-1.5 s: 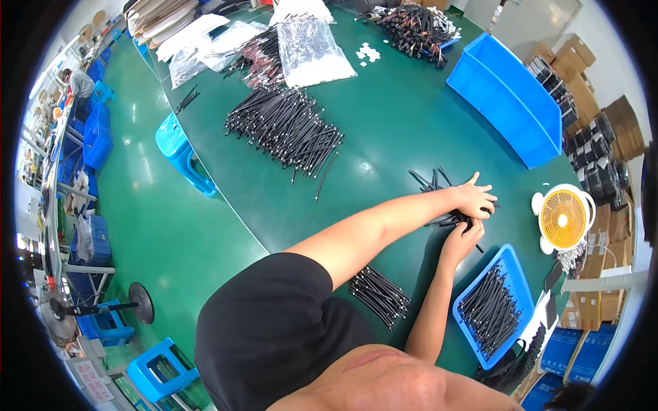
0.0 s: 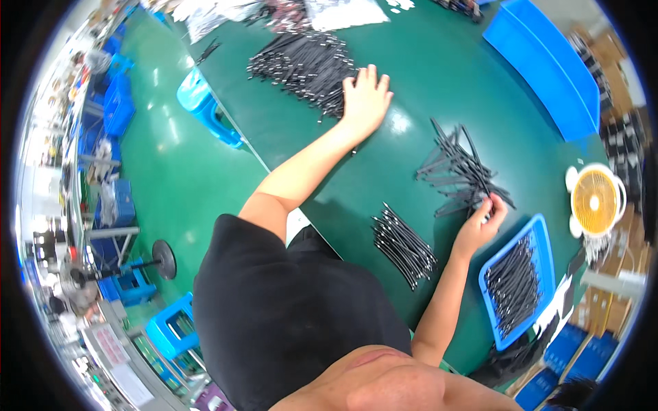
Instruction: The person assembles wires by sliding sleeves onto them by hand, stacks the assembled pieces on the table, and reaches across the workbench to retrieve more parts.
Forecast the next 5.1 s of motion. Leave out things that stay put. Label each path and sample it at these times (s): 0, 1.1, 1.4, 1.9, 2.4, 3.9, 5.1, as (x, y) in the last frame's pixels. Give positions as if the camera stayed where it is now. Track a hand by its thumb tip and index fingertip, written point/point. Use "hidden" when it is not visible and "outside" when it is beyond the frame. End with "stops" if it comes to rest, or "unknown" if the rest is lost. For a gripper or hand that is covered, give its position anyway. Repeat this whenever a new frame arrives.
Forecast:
bundle of black wires: (341, 95) (354, 79) (360, 70) (354, 80) (417, 196) (426, 222) hidden
black wire with metal tips: hidden hidden hidden hidden hidden (429, 182) (440, 207)
left hand: (388, 94)/(383, 74) (362, 89)/(356, 87) (375, 78)/(372, 76) (370, 87)/(362, 77) (405, 198)/(419, 186) (445, 187)/(448, 182) (446, 213)/(447, 206)
right hand: (487, 199)/(490, 194) (483, 192)/(484, 187) (492, 181)/(491, 174) (486, 193)/(486, 188) (488, 193)/(489, 188) (465, 232)/(469, 221) (455, 225)/(461, 223)

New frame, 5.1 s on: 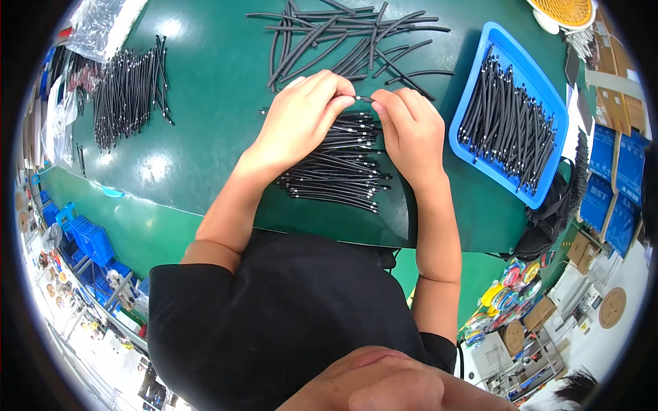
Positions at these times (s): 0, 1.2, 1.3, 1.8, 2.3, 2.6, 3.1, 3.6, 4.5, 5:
black sleeve: (396, 104) (395, 107) (408, 105) (382, 113) (381, 116) (383, 116) (421, 102) (436, 102) (477, 124) hidden
black wire with metal tips: (334, 100) (344, 94) (340, 83) (365, 108) (372, 114) (376, 114) (421, 102) (436, 102) (477, 124) hidden
black sleeve: (407, 79) (407, 79) (407, 79) (407, 79) (407, 79) (407, 79) (407, 79) (407, 79) (407, 79) (419, 88)
black wire with metal tips: hidden hidden hidden hidden hidden hidden hidden hidden (331, 149) (335, 81)
left hand: (348, 100)/(344, 91) (325, 87)/(331, 67) (304, 66)/(324, 55) (309, 70)/(377, 81) (324, 85)/(385, 88) (320, 81)/(384, 85) (340, 90)/(361, 88) (360, 127)/(358, 115) (349, 171)/(347, 161) (331, 87)/(333, 78)
right hand: (372, 105)/(377, 99) (366, 108)/(369, 101) (371, 102)/(378, 97) (356, 113)/(362, 105) (353, 115)/(359, 109) (353, 117)/(359, 108) (418, 97)/(410, 90) (435, 96)/(428, 87) (460, 115)/(475, 104) (398, 84)/(400, 71)

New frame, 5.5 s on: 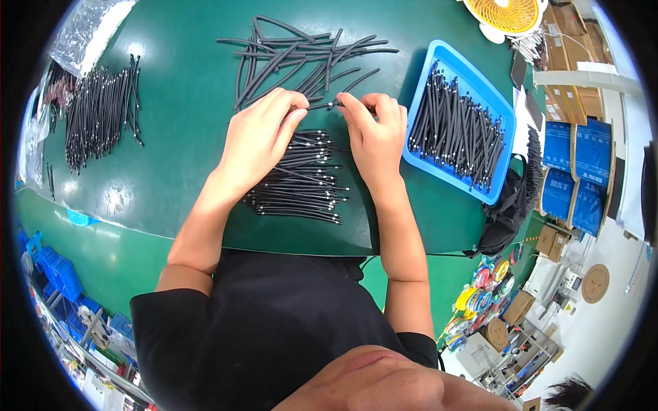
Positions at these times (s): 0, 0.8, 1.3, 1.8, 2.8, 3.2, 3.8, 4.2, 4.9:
black sleeve: (368, 109) (364, 113) (347, 123) (330, 135) (441, 108) hidden hidden hidden hidden
black wire with metal tips: (306, 107) (303, 113) (299, 117) (325, 132) (443, 108) hidden hidden hidden hidden
black sleeve: (375, 96) (375, 96) (375, 96) (375, 96) (375, 96) (368, 106) (348, 125) (352, 125) (358, 124)
black wire with metal tips: hidden hidden hidden hidden hidden (275, 136) (288, 136) (296, 133) (299, 119)
left hand: (300, 111)/(300, 103) (299, 111)/(298, 106) (254, 75)/(304, 93) (280, 89)/(342, 111) (294, 128)/(299, 119) (298, 136)/(291, 131) (307, 141)/(299, 132) (305, 133)/(299, 126) (301, 117)/(298, 113)
right hand: (340, 112)/(341, 96) (334, 118)/(336, 108) (319, 125)/(322, 117) (307, 133)/(308, 127) (430, 95)/(444, 81) (352, 105)/(355, 98) (333, 116)/(335, 111) stops

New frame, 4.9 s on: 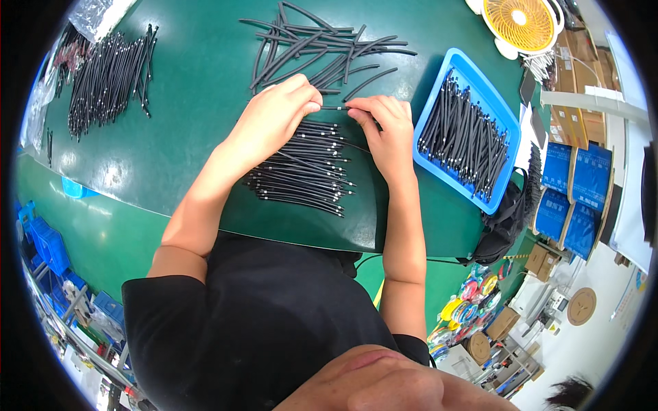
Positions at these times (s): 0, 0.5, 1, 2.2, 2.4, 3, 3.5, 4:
black sleeve: (373, 118) (366, 118) (351, 130) (451, 109) hidden hidden hidden hidden
black wire with metal tips: (314, 108) (315, 108) (341, 126) (450, 109) hidden hidden hidden hidden
black sleeve: (370, 80) (370, 80) (370, 80) (370, 80) (364, 89) (373, 105) (368, 111) (358, 119)
black wire with metal tips: hidden hidden hidden hidden (287, 118) (311, 102) (310, 107) (323, 113)
left hand: (316, 106)/(313, 101) (311, 84)/(313, 72) (296, 67)/(354, 82) (318, 122)/(318, 110) (314, 125)/(311, 119) (316, 99)/(311, 97) (314, 102)/(311, 101) (321, 111)/(315, 111)
right hand: (349, 111)/(351, 107) (337, 116)/(340, 112) (322, 124)/(328, 120) (438, 98)/(449, 84) (358, 102)/(357, 86) (349, 106)/(349, 97) (345, 110)/(345, 101) (334, 120)/(334, 112)

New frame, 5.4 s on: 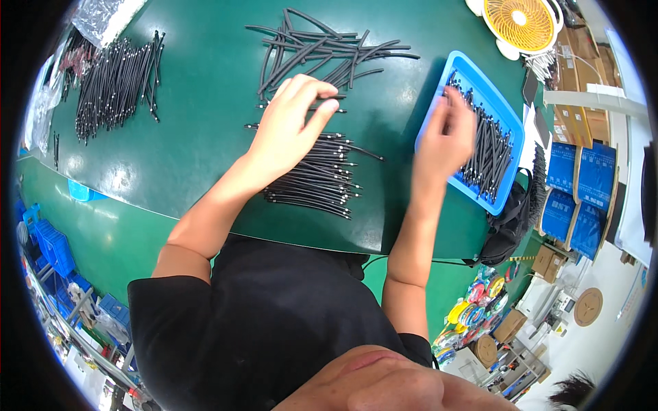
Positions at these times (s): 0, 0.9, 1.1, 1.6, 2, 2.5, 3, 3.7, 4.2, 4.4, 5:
black sleeve: (362, 75) (376, 88) (377, 91) (375, 90) (360, 103) (371, 97) (358, 109) (369, 106) (487, 117) (491, 126) (484, 164)
black wire with metal tips: (311, 109) (316, 86) (318, 88) (315, 88) (316, 100) (324, 90) (349, 108) (369, 106) (487, 117) (491, 126) (484, 164)
left hand: (330, 103)/(334, 95) (317, 90)/(318, 83) (321, 92)/(318, 84) (320, 92)/(316, 88) (323, 102)/(321, 95) (280, 53)/(330, 64) (301, 66)/(353, 73) (313, 80)/(340, 64) (342, 144)/(338, 136) stops
right hand: (435, 103)/(445, 97) (357, 95)/(353, 81) (350, 92)/(352, 79) (349, 93)/(351, 82) (336, 107)/(335, 96) (340, 100)/(343, 90) (330, 109)/(333, 96) (345, 98)/(349, 90) (497, 104)/(494, 92) (516, 117)/(502, 103) (525, 175)/(497, 165)

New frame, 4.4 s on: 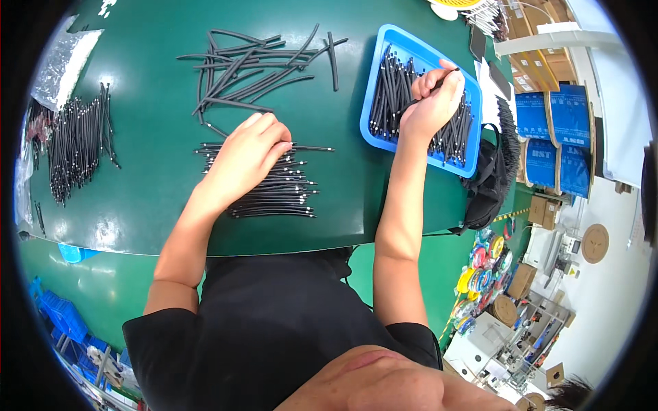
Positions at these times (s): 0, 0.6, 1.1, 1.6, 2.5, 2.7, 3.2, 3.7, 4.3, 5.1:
black sleeve: (436, 88) (434, 127) (395, 150) (440, 105) hidden hidden hidden hidden hidden hidden
black wire with metal tips: (436, 88) (434, 127) (395, 150) (440, 105) hidden hidden hidden hidden hidden hidden
black sleeve: hidden hidden hidden hidden (293, 100) (293, 105) (294, 112) (300, 109) (286, 125) (408, 85)
black wire with metal tips: hidden hidden hidden hidden (244, 90) (247, 96) (254, 104) (250, 98) (277, 122) (408, 85)
left hand: (287, 146)/(282, 142) (287, 146)/(283, 140) (290, 145)/(284, 139) (283, 140)/(279, 135) (252, 96)/(262, 85) (255, 103)/(265, 88) (256, 113)/(279, 76) (210, 79)/(227, 53) (233, 111)/(278, 81) (261, 112)/(267, 101)
right hand: (459, 72)/(442, 62) (482, 127)/(448, 125) (429, 150)/(398, 150) (440, 82)/(448, 73) (278, 105)/(279, 92) (273, 108)/(276, 97) (280, 115)/(276, 102) (277, 107)/(281, 101) (263, 125)/(269, 117) (389, 77)/(408, 55)

